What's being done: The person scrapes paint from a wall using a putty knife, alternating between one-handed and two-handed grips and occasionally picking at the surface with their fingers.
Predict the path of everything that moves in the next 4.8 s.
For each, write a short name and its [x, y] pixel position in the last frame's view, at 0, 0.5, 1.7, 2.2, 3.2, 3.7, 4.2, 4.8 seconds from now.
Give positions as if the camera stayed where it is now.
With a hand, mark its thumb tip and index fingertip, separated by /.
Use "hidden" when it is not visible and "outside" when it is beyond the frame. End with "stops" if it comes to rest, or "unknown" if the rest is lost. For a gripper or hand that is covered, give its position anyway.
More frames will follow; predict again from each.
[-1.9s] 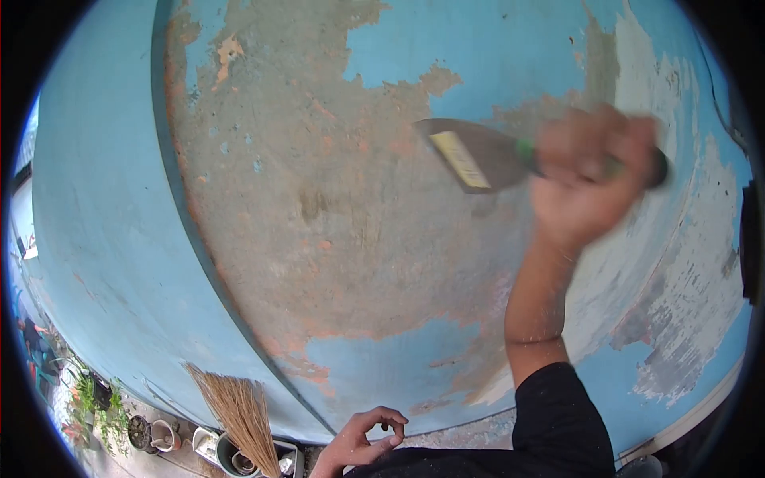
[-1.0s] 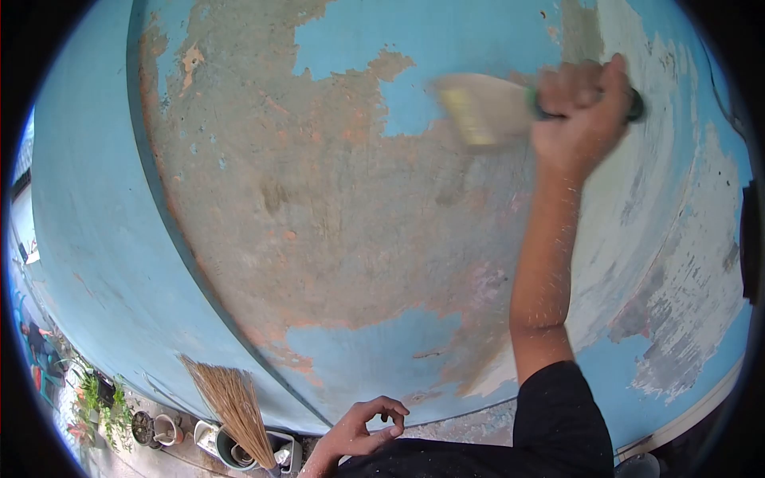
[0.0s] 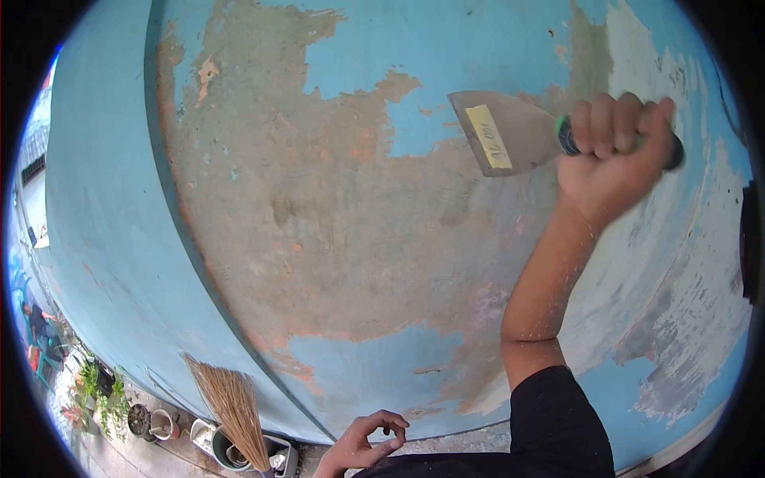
putty knife with green and black handle: [541, 136] [526, 142] [455, 169] [495, 150] [480, 164] [456, 182] [462, 178] [506, 160]
right hand: [655, 104]/[622, 139] [621, 67]/[606, 127] [545, 61]/[533, 125] [595, 70]/[581, 130] [590, 88]/[566, 149] [549, 102]/[521, 140] [564, 99]/[548, 169] [634, 106]/[596, 148]

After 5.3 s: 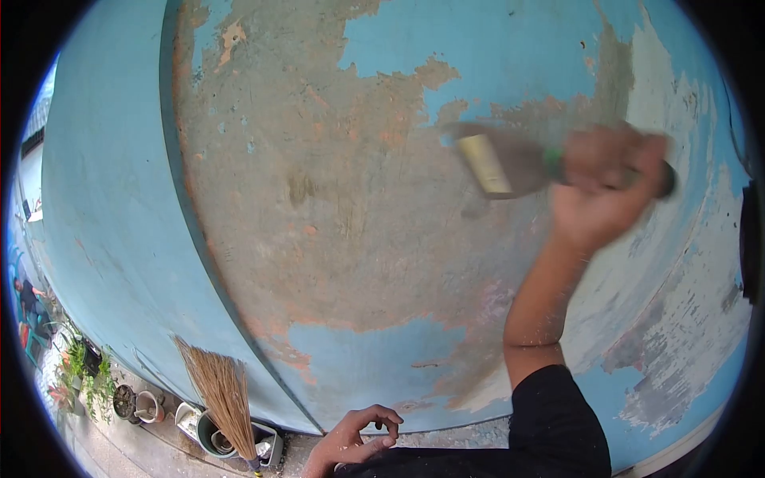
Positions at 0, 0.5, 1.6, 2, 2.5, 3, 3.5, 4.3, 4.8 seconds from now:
putty knife with green and black handle: [534, 163] [570, 162] [552, 160] [537, 171] [557, 175] [548, 174] [509, 180] [572, 173] [558, 182]
left hand: [395, 440]/[398, 421] [414, 433]/[418, 414] [424, 421]/[419, 413] [424, 426]/[421, 415] [409, 425]/[407, 412] [412, 424]/[409, 411] [420, 427]/[420, 412] [417, 421]/[416, 406] [408, 419]/[408, 406]
right hand: [658, 137]/[625, 179] [666, 135]/[649, 170] [670, 140]/[641, 178] [613, 117]/[599, 160] [678, 155]/[645, 191] [667, 150]/[633, 186] [613, 127]/[592, 166] [672, 146]/[642, 187] [681, 189]/[644, 218]

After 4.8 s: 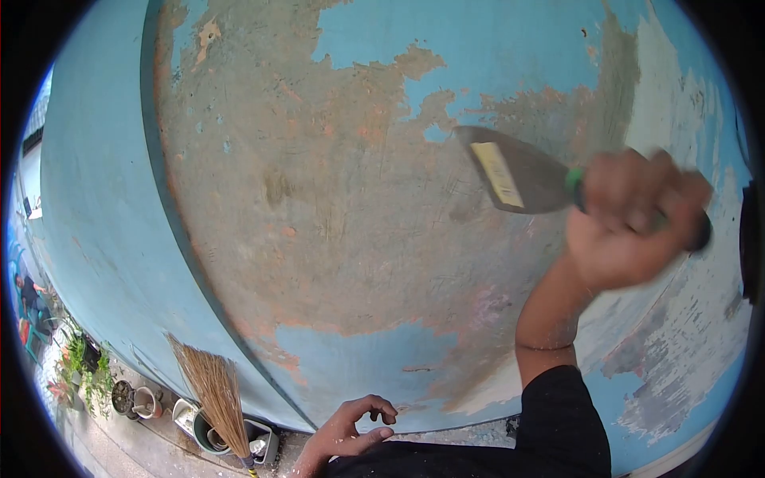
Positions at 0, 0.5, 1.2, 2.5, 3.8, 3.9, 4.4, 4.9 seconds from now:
putty knife with green and black handle: [553, 182] [571, 177] [559, 182] [569, 174] [556, 174] [482, 188] [493, 184] [515, 184]
left hand: [390, 429]/[392, 415] [398, 433]/[400, 416] [400, 435]/[403, 418] [382, 427]/[384, 411] [394, 431]/[396, 413] [392, 434]/[394, 418] [376, 421]/[374, 408] [378, 419]/[377, 407]
right hand: [700, 194]/[655, 227] [699, 174]/[660, 211] [687, 175]/[648, 211] [699, 169]/[663, 205] [679, 174]/[643, 208] [593, 127]/[573, 180] [614, 129]/[581, 179] [628, 139]/[602, 183]

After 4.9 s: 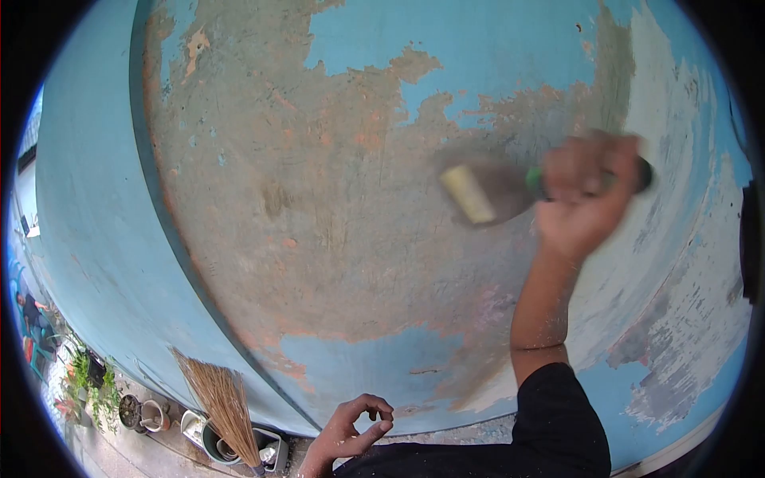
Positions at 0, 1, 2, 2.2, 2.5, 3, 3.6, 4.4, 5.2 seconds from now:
putty knife with green and black handle: [518, 188] [443, 316] [454, 212] [456, 215] [459, 212] [454, 235] [495, 201] [621, 236] [637, 205]
left hand: [389, 424]/[387, 413] [408, 302]/[397, 288] [418, 226]/[443, 176] [419, 226]/[445, 174] [424, 225]/[443, 172] [421, 231]/[440, 181] [460, 202]/[466, 152] [436, 404]/[430, 392] [435, 424]/[427, 418]
right hand: [630, 138]/[604, 183] [533, 332]/[518, 321] [454, 271]/[460, 221] [463, 268]/[465, 223] [468, 264]/[462, 224] [464, 272]/[457, 249] [544, 292]/[533, 250] [694, 260]/[666, 273] [696, 195]/[672, 220]

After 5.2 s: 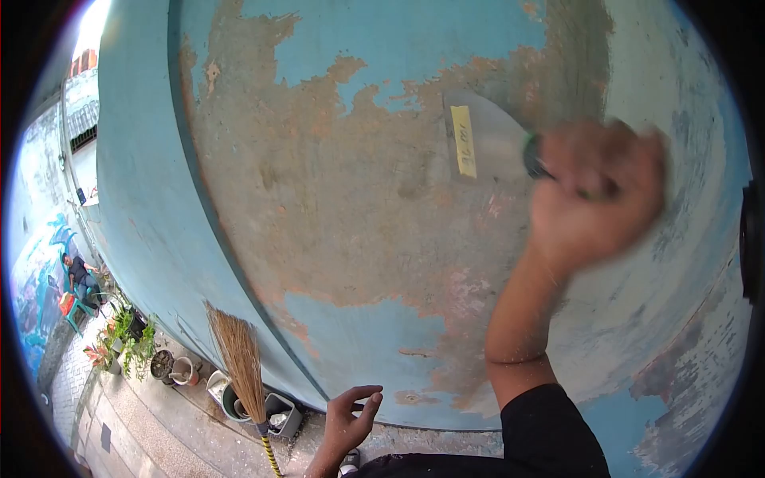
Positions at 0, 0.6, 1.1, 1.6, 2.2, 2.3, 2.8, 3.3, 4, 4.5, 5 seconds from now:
putty knife with green and black handle: [514, 147] [423, 153] [455, 136] [466, 159] [442, 154] [462, 161] [441, 160] [449, 157] [506, 133] [391, 157] [401, 366]
left hand: [380, 393]/[380, 388] [360, 407]/[360, 401] [359, 409]/[360, 401] [355, 409]/[356, 403] [349, 408]/[350, 401] [347, 407]/[349, 400] [341, 396]/[344, 389] [332, 388]/[336, 380] [349, 391]/[350, 380] [338, 401]/[340, 389] [353, 395]/[378, 388]
right hand: [631, 121]/[602, 168] [558, 98]/[538, 156] [590, 105]/[550, 146] [574, 156]/[550, 188] [600, 154]/[544, 185] [616, 163]/[562, 194] [570, 157]/[532, 196] [614, 147]/[558, 187] [645, 125]/[600, 162] [493, 85]/[471, 129] [484, 372]/[455, 380]

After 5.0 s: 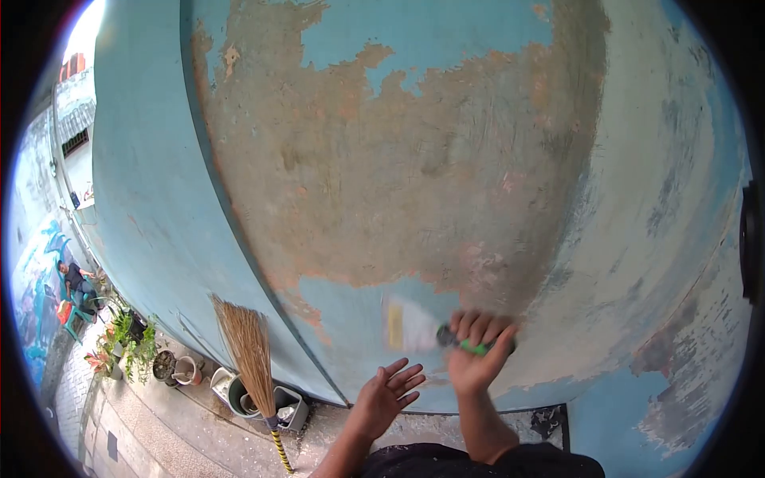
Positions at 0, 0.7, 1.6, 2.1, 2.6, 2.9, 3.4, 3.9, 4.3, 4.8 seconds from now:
putty knife with green and black handle: [435, 332] [399, 392] [244, 288] [223, 66] [256, 65] [275, 73] [278, 73] [278, 70] [297, 74] [322, 81]
left hand: [382, 371]/[403, 364] [385, 384]/[385, 374] [244, 248]/[257, 260] [164, 8]/[178, 33] [184, 26]/[187, 51] [195, 32]/[201, 57] [211, 28]/[218, 49] [220, 28]/[226, 51] [256, 14]/[251, 41] [278, 10]/[275, 33]
right hand: [513, 330]/[486, 342] [396, 422]/[398, 419] [377, 404]/[378, 404] [465, 274]/[451, 284] [480, 211]/[474, 238] stops

